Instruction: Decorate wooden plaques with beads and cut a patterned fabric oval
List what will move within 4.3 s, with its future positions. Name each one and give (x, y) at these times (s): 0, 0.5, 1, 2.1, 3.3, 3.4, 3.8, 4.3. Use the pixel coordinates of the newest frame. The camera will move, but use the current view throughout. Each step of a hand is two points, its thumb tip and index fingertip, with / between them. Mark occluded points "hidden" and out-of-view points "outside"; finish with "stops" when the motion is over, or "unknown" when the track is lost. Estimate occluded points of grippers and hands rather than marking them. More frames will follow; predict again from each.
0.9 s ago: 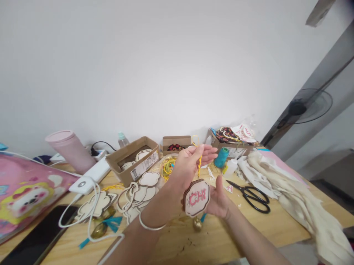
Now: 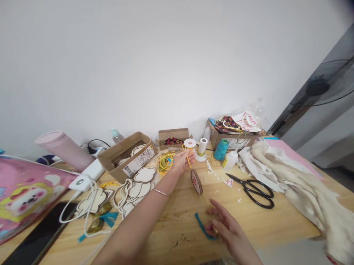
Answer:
wooden plaque ornament with yellow cord, bell and tassel: (196, 183) (196, 179) (190, 178) (186, 190) (176, 179) (176, 179) (174, 176) (176, 172)
left hand: (191, 149)/(192, 151) (187, 140)/(190, 143) (181, 135)/(183, 136) (186, 145)/(190, 154) (172, 133)/(175, 134) (171, 133)/(174, 134) (166, 136)/(159, 148) (171, 137)/(168, 146)
right hand: (215, 217)/(211, 200) (209, 224)/(197, 214) (202, 227)/(198, 210) (200, 222)/(196, 202) (184, 198)/(178, 193) (184, 200)/(178, 194) (183, 190)/(180, 186) (184, 178)/(181, 181)

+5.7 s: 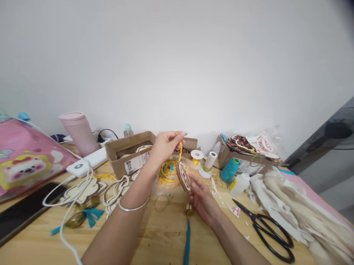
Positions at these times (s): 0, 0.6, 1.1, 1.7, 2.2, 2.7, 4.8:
wooden plaque ornament with yellow cord, bell and tassel: (184, 177) (182, 182) (181, 180) (200, 201) (198, 204) (197, 204) (199, 207)
left hand: (188, 133)/(187, 142) (186, 136)/(183, 147) (187, 137)/(183, 149) (199, 158)/(195, 165) (205, 164)/(201, 171) (199, 162)/(197, 167) (227, 180)/(224, 171)
right hand: (191, 184)/(188, 175) (199, 180)/(178, 202) (190, 185)/(177, 198) (207, 219)/(203, 214) (201, 225)/(196, 221) (222, 202)/(222, 210) (245, 154)/(244, 163)

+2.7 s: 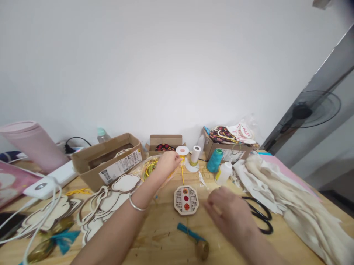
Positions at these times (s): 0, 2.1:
left hand: (183, 159)/(182, 165) (208, 173)/(206, 164)
right hand: (207, 196)/(208, 202) (222, 146)/(222, 154)

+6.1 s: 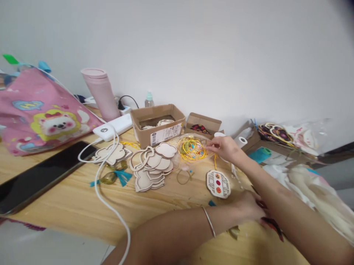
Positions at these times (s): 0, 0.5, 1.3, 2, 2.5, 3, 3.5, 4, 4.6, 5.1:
dark floral patterned fabric piece: (270, 222) (264, 201) (265, 200) (266, 195) (267, 198) (263, 196) (265, 202) (274, 216) (272, 218) (280, 200)
left hand: (278, 215)/(271, 208) (268, 201)/(269, 196) (276, 206)/(264, 191) (274, 201)/(269, 189) (271, 203)/(272, 193) (271, 203)/(270, 195) (269, 196)/(270, 195) (275, 204)/(273, 208) (272, 204)/(272, 202) (287, 197)/(281, 193)
right hand: (207, 146)/(207, 147) (272, 197)/(266, 201) (274, 202)/(268, 205) (279, 199)/(272, 199) (275, 197)/(268, 200) (273, 197)/(268, 197) (277, 197)/(271, 195) (274, 202)/(272, 204) (287, 197)/(290, 205) (291, 196)/(288, 202)

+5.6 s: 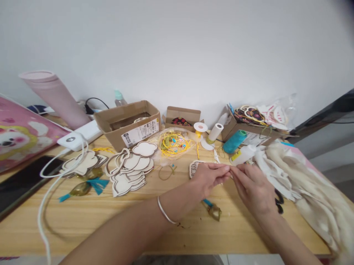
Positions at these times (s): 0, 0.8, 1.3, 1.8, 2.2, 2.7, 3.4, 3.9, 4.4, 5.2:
white glue bottle with yellow label: (243, 154) (267, 151) (230, 150) (232, 149) (234, 148) (221, 147) (219, 149) (217, 151) (218, 151) (243, 144)
left hand: (236, 167)/(231, 169) (191, 154)/(189, 163) (194, 162)/(191, 163) (193, 164)/(195, 170) (199, 177)/(199, 182) (200, 181)/(200, 185) (201, 182)/(201, 186) (200, 183)/(202, 185) (200, 183)/(202, 187) (202, 163)/(204, 164)
right hand: (233, 173)/(225, 168) (259, 150)/(252, 147) (234, 153)/(234, 144) unknown

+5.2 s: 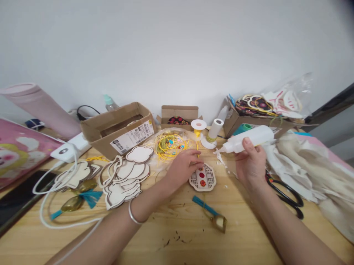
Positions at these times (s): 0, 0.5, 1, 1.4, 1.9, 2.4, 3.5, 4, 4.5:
dark floral patterned fabric piece: (268, 177) (268, 177) (268, 177) (268, 177) (268, 177) (268, 177) (253, 169) stops
white glue bottle with yellow label: (248, 140) (252, 139) (250, 139) (251, 139) (255, 137) (260, 157) (239, 151) stops
left hand: (202, 165)/(204, 166) (202, 165)/(205, 166) (198, 179)/(201, 168) (200, 180)/(203, 168) (198, 177)/(201, 165) (209, 168)/(212, 164) (296, 216)/(265, 175) stops
right hand: (243, 136)/(244, 138) (247, 135)/(245, 136) (247, 136)/(245, 136) (247, 136)/(245, 137) (254, 134)/(252, 132) (265, 156)/(247, 158) (270, 166)/(270, 172) (264, 167)/(269, 173) (273, 153)/(276, 160)

